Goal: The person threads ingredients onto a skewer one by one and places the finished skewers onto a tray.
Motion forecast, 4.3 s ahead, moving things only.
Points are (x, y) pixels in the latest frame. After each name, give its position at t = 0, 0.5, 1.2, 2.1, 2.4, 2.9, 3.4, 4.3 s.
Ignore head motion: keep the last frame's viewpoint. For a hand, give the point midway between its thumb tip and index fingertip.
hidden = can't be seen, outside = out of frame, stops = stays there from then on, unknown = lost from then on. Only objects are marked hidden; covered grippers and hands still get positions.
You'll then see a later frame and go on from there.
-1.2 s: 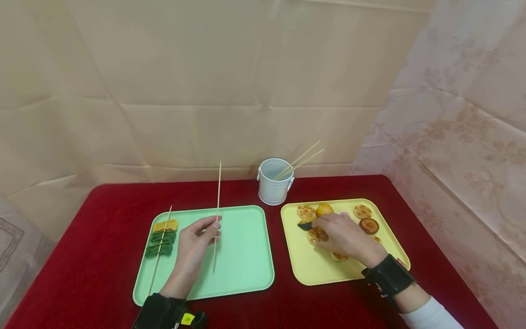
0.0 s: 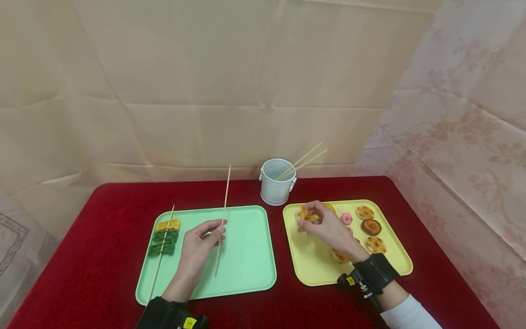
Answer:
bamboo skewer: (224, 220) (226, 221) (243, 235) (244, 237) (245, 236) (249, 237) (256, 239) (256, 235)
lotus root slice: (306, 217) (299, 210) (293, 200) (290, 201) (287, 202) (287, 202) (284, 204) (271, 215)
left hand: (226, 224) (228, 225) (240, 238) (241, 241) (241, 241) (246, 241) (256, 242) (258, 241)
right hand: (300, 217) (301, 206) (297, 196) (295, 197) (293, 197) (292, 198) (290, 201) (275, 212)

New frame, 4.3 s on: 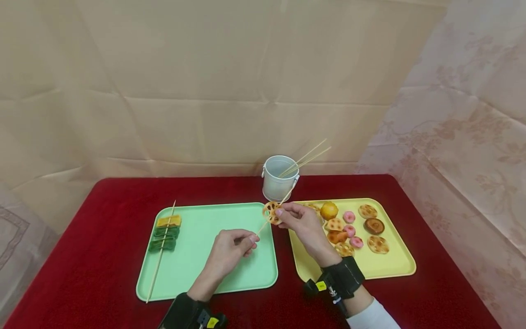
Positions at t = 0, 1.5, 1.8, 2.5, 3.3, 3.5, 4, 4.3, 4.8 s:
bamboo skewer: (258, 233) (259, 234) (256, 232) (250, 229) stops
lotus root slice: (273, 213) (261, 225) (259, 223) (253, 220) stops
dark-skinned fish piece: (309, 225) (309, 225) (309, 225) (309, 225) (312, 225) (311, 225) (311, 221) (311, 220) (311, 208)
left hand: (260, 239) (259, 239) (257, 237) (251, 234) stops
right hand: (277, 210) (265, 221) (283, 207) (308, 203) (310, 223) (310, 223) (310, 220) (311, 219) (310, 205)

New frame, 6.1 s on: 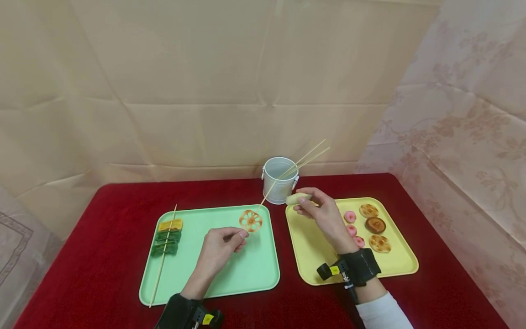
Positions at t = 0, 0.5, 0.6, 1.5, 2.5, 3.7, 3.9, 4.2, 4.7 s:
bamboo skewer: (247, 229) (252, 233) (253, 234) (256, 240) (258, 237) (260, 238) (259, 238) stops
lotus root slice: (251, 221) (255, 225) (257, 226) (262, 233) (263, 231) (266, 230) (263, 231) stops
dark-skinned fish piece: (298, 198) (300, 195) (300, 194) (297, 195) (282, 208) (277, 217) (274, 218) stops
left hand: (249, 235) (252, 238) (253, 240) (257, 246) (258, 242) (260, 246) (259, 245) stops
right hand: (299, 196) (303, 192) (304, 191) (303, 192) (288, 202) (281, 210) (279, 212) (278, 210) (294, 199)

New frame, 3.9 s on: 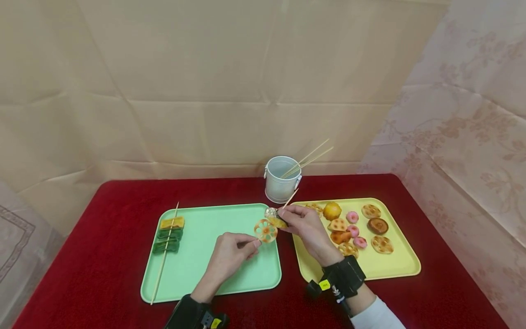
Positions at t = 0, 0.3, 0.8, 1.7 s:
bamboo skewer: (261, 238) (261, 237) (258, 236) (243, 236)
lotus root slice: (265, 230) (265, 229) (263, 228) (247, 227)
dark-skinned fish piece: (276, 218) (276, 217) (273, 215) (257, 214)
left hand: (261, 244) (261, 243) (259, 242) (244, 240)
right hand: (281, 211) (280, 209) (297, 199) (310, 203)

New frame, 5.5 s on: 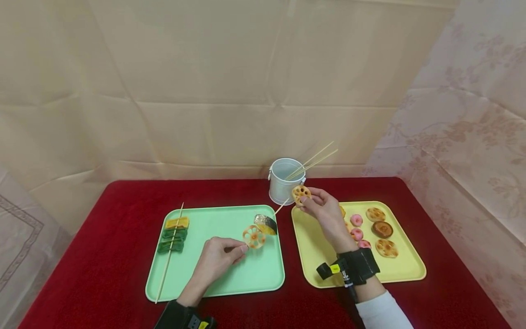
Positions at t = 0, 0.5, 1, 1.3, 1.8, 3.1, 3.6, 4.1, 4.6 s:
lotus root slice: (302, 195) (299, 197) (293, 200) (291, 202) (281, 208) (277, 205) stops
right hand: (303, 193) (301, 195) (296, 198) (293, 200) (287, 207) (273, 218) (272, 219) (273, 215) (279, 213)

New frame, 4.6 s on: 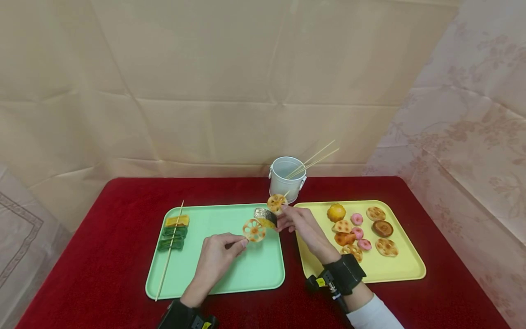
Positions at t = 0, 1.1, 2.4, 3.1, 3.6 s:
bamboo skewer: (249, 239) (245, 238) (198, 246) (194, 249) (194, 250)
lotus root slice: (254, 230) (250, 231) (202, 237) (197, 244) (197, 244)
dark-skinned fish piece: (265, 218) (262, 219) (208, 219) (199, 229) (200, 230)
lotus root slice: (277, 204) (273, 206) (212, 204) (202, 215) (202, 216)
left hand: (248, 241) (243, 242) (201, 252) (192, 264) (193, 253)

